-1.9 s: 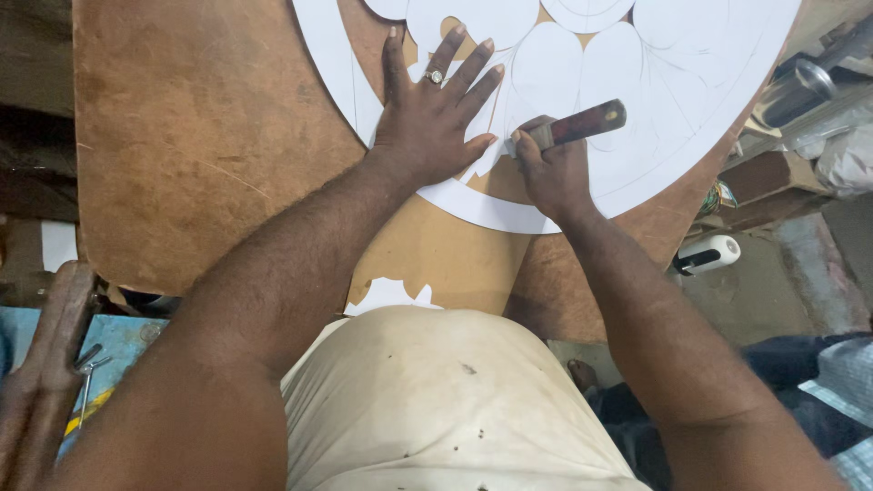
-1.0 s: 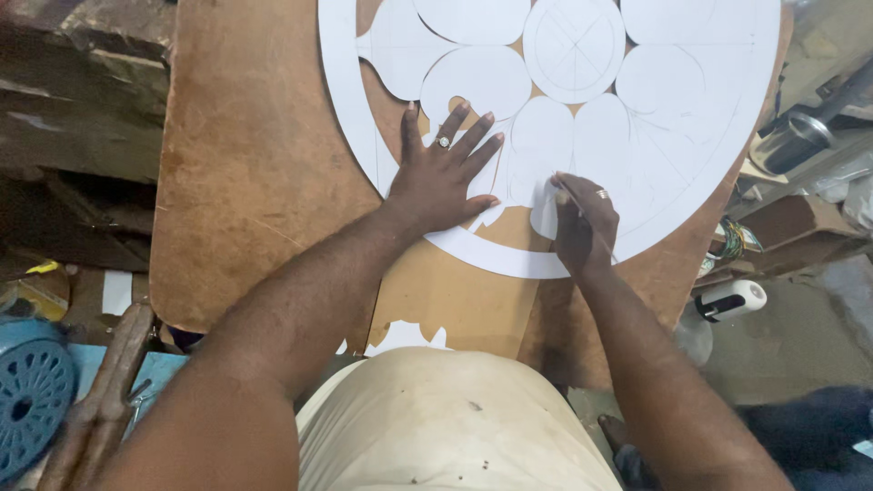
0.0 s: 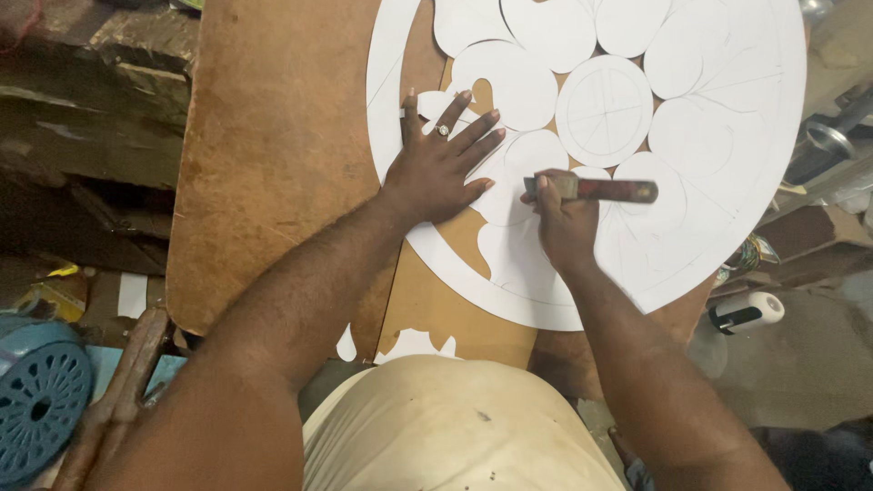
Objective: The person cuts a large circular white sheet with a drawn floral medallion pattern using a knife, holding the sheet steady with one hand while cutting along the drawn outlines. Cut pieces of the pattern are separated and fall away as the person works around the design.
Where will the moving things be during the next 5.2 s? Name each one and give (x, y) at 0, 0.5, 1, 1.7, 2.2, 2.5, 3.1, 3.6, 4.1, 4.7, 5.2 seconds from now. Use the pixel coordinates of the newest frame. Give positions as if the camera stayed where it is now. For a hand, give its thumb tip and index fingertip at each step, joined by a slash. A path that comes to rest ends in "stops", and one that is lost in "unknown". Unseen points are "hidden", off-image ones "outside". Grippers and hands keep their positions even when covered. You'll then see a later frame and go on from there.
knife with reddish handle: (591, 190) (565, 142) (561, 138) (560, 141) (558, 146) (558, 149) (558, 157) (560, 163) (563, 171) (568, 176) (569, 180)
left hand: (490, 184)/(498, 133) (481, 175)/(491, 130) (477, 172)/(490, 129) (481, 174)/(494, 133) (481, 173)/(494, 134) (482, 174)/(496, 134) (486, 172)/(500, 131) stops
right hand: (543, 181)/(535, 181) (516, 145)/(511, 165) (510, 144)/(506, 162) (513, 151)/(511, 159) (512, 156)/(511, 161) (515, 161)/(512, 167) (514, 167)/(514, 173) (519, 173)/(518, 180) (519, 180)/(518, 187) (522, 184)/(520, 191) (523, 188)/(522, 195)

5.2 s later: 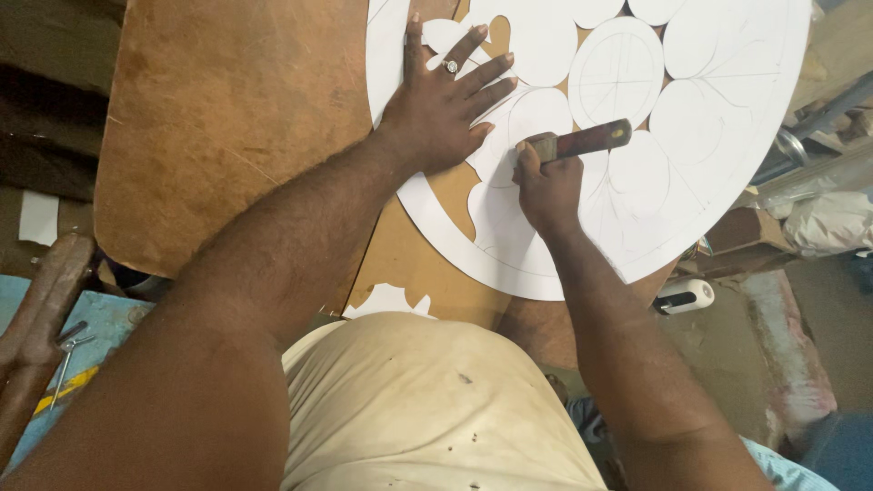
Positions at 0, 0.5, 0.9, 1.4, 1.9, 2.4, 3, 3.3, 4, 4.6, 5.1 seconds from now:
knife with reddish handle: (574, 143) (563, 142) (558, 136) (554, 130) (547, 134) (547, 137) (539, 139) (591, 151) (674, 304) (735, 297) (830, 107)
large circular white sheet with floral pattern: (617, 79) (617, 79) (617, 79) (617, 79) (617, 79) (617, 79) (617, 79) (617, 79) (617, 79) (591, 72) outside
left hand: (489, 126)/(509, 78) (488, 132)/(509, 78) (480, 139)/(504, 79) (477, 140)/(500, 82) (477, 138)/(500, 81) (481, 136)/(507, 77) (483, 138)/(508, 76) (486, 137)/(510, 73) (499, 152)/(510, 91) (483, 184)/(479, 122) (493, 214)/(504, 155)
right hand: (522, 146)/(519, 154) (515, 136)/(508, 143) (512, 132)/(503, 139) (504, 129)/(499, 139) (500, 136)/(497, 144) (504, 146)/(500, 150) (510, 152)/(502, 149) (541, 148)/(536, 147) (656, 274)/(641, 270) (694, 270)/(683, 272) (799, 105)/(794, 101)

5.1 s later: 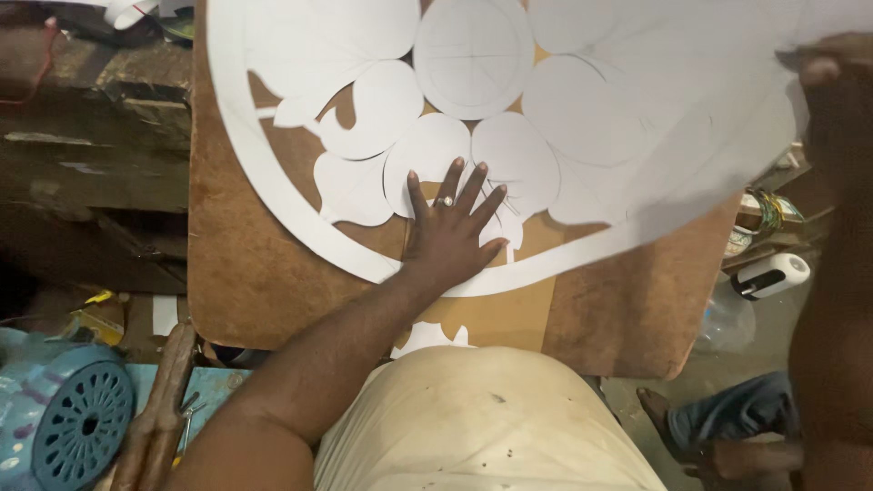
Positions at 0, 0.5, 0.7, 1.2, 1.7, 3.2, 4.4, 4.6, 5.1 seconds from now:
knife with reddish handle: (832, 57) (593, 144) (575, 137) (562, 140) (534, 150) (556, 143) (585, 140) (589, 139) (592, 148)
large circular white sheet with floral pattern: (473, 55) (429, 133) (423, 167) stops
left hand: (501, 242)/(498, 187) (510, 223)/(503, 166) (510, 222)/(503, 167) (512, 224)/(504, 168) (514, 224)/(505, 169) (516, 223)/(508, 166) stops
right hand: (795, 65)/(792, 61) (538, 157)/(539, 157) (528, 155)/(533, 159) (527, 158)/(529, 160) (518, 153)/(517, 154) (532, 152)/(538, 155) (542, 157)/(543, 163) (543, 160)/(548, 174) (540, 158)/(542, 166)

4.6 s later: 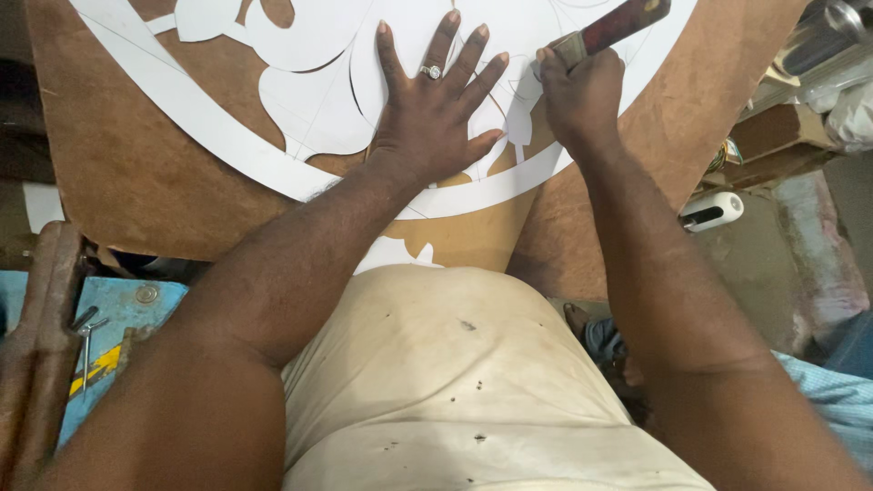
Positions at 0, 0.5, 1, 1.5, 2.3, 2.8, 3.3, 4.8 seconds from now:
knife with reddish handle: (606, 31) (610, 43) (611, 54) (610, 66) (603, 77) (605, 80) (602, 81) (616, 136)
left hand: (501, 131)/(503, 52) (503, 132)/(505, 52) (504, 131)/(506, 51) (503, 132)/(505, 51) (500, 134)/(502, 55) (500, 134)/(502, 55) (500, 131)/(502, 52) (513, 139)/(513, 127)
right hand: (544, 52)/(545, 73) (544, 48)/(543, 59) (546, 62)/(537, 81) (546, 65)/(543, 69) (544, 68)/(541, 70) (545, 69)/(541, 74) (541, 69)/(536, 75) (578, 102)/(569, 93)

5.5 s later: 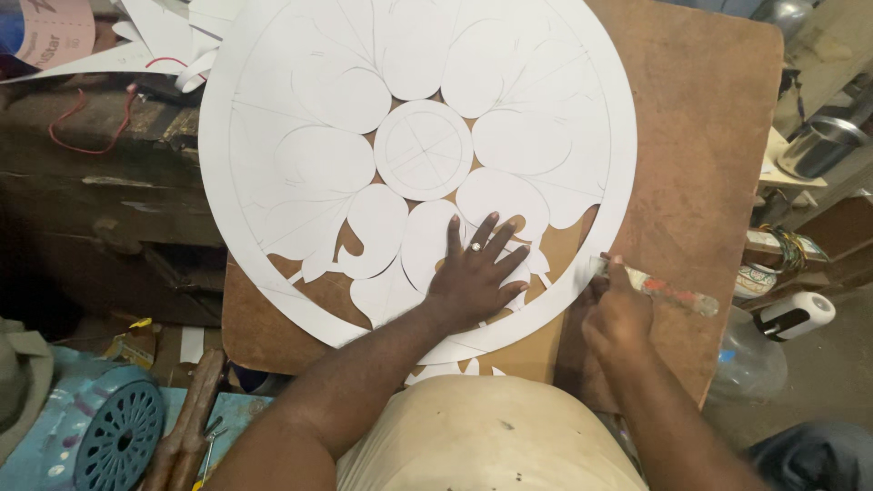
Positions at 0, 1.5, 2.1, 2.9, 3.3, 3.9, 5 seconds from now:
knife with reddish handle: (657, 286) (570, 163) (565, 164) (568, 169) (619, 201) (662, 213) (574, 305)
large circular white sheet with floral pattern: (423, 150) (395, 183) (395, 183) (395, 183) (395, 183) (394, 186) (431, 138)
left hand: (523, 288)/(522, 250) (519, 228)/(513, 187) (514, 228)/(508, 191) (516, 230)/(509, 190) (521, 227)/(514, 176) (517, 227)/(506, 175) (501, 225)/(496, 174)
right hand: (620, 260)/(603, 257) (530, 168)/(531, 175) (528, 171)/(529, 175) (532, 173)/(532, 177) (572, 185)/(570, 188) (619, 202)/(604, 205) (539, 314)/(532, 321)

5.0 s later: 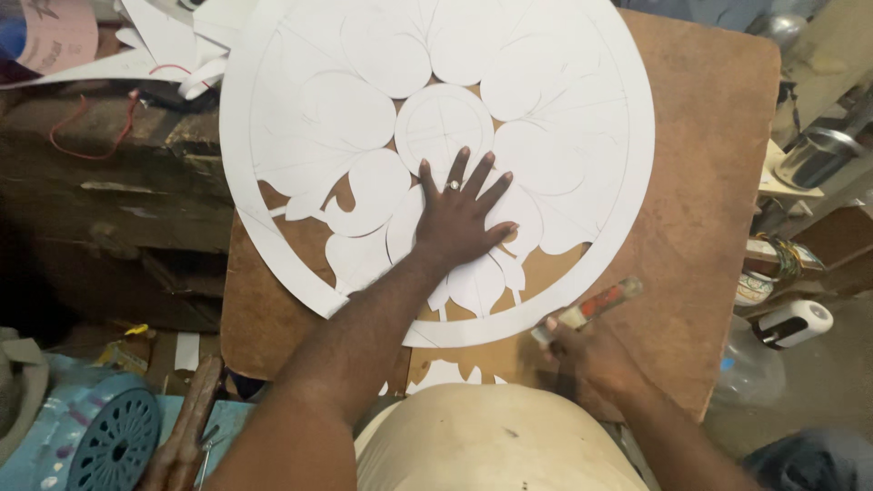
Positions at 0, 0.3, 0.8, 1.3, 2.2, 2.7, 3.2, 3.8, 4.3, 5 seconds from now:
knife with reddish handle: (588, 310) (629, 245) (590, 179) (583, 176) (577, 165) (581, 171) (587, 180) (597, 191) (603, 201) (604, 217)
right hand: (551, 318)/(544, 326) (578, 247)/(573, 252) (545, 189)/(547, 197) (541, 184)/(542, 194) (538, 183)/(542, 190) (542, 189)/(542, 195) (546, 198)/(547, 206) (553, 208)/(552, 215) (557, 213)/(554, 218) (558, 225)/(560, 236)

